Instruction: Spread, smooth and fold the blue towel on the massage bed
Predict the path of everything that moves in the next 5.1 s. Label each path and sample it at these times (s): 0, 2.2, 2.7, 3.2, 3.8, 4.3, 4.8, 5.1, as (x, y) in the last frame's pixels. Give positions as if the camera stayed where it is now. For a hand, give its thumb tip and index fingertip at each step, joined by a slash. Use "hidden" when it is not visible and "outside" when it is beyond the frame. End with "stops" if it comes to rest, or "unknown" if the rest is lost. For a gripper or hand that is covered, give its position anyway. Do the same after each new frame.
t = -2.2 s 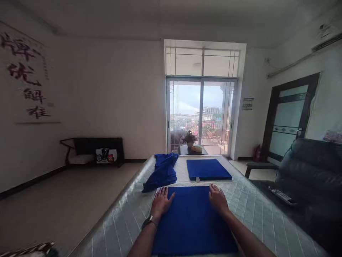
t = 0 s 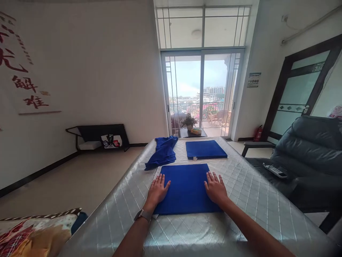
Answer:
right hand: (205, 183)/(206, 174) (226, 199)/(222, 194) (230, 207)/(223, 202) (204, 200)/(207, 188) (211, 202)/(208, 189) (207, 200)/(209, 188) (209, 205)/(211, 193) (210, 205)/(211, 193)

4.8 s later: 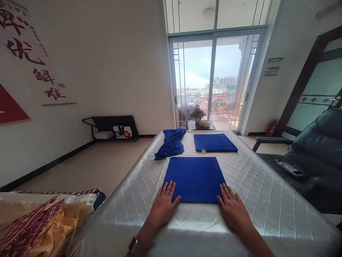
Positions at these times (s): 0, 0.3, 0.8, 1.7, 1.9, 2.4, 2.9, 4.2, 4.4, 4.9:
left hand: (179, 198)/(174, 184) (195, 197)/(189, 183) (213, 194)/(211, 183) (180, 199)/(174, 185) (180, 200)/(174, 186) (178, 201)/(174, 186) (222, 181)/(219, 172) (176, 175)/(169, 169) (170, 173)/(163, 168) (219, 177)/(215, 167)
right hand: (218, 199)/(220, 187) (218, 198)/(219, 187) (218, 200)/(217, 188) (219, 200)/(220, 188) (220, 197)/(219, 186) (213, 180)/(215, 172) (216, 182)/(213, 173) (211, 170)/(214, 164) (211, 170)/(214, 164) (213, 173)/(213, 164)

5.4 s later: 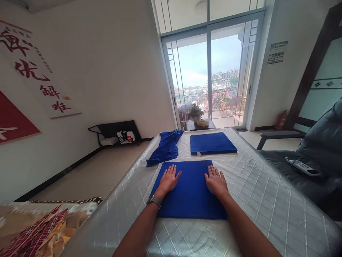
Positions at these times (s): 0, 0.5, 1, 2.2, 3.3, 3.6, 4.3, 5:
left hand: (181, 173)/(176, 167) (173, 173)/(166, 167) (168, 172)/(160, 168) (175, 167)/(170, 163) (174, 166)/(167, 162) (174, 166)/(167, 162) (180, 173)/(176, 166) (171, 175)/(165, 169)
right hand: (206, 174)/(209, 167) (205, 172)/(209, 166) (204, 167)/(208, 161) (205, 167)/(208, 161) (205, 173)/(209, 166) unknown

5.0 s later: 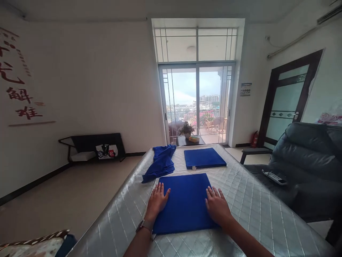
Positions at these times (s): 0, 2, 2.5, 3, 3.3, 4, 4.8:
blue towel: (185, 201) (185, 201) (185, 199) (185, 197) (185, 203) (227, 234) (203, 146)

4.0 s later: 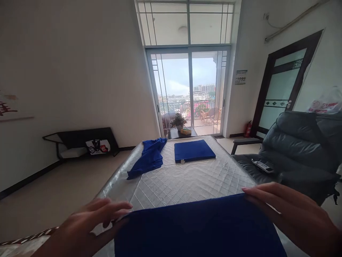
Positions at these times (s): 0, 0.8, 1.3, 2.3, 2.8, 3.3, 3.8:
blue towel: (197, 239) (192, 138) (193, 149) stops
blue towel: (146, 162) (146, 162) (146, 162) (146, 162) (144, 162) (146, 150) (155, 161)
right hand: (253, 202)/(242, 190) (211, 142)/(209, 141) (213, 155)/(210, 154) (207, 157)/(205, 154) (207, 157)/(206, 154) (207, 157)/(206, 154) (191, 151)/(182, 158)

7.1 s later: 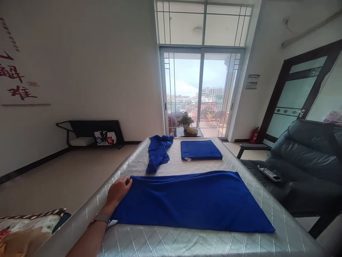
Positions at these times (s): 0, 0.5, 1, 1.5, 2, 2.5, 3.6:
blue towel: (187, 200) (190, 197) (187, 199) (186, 206) (188, 207) (189, 206) (191, 207)
left hand: (132, 178)/(131, 183) (119, 219)/(122, 208) (113, 224)/(118, 220) (118, 220)/(123, 218) (144, 179)/(146, 173) (146, 178)/(146, 178) (142, 166)/(140, 163)

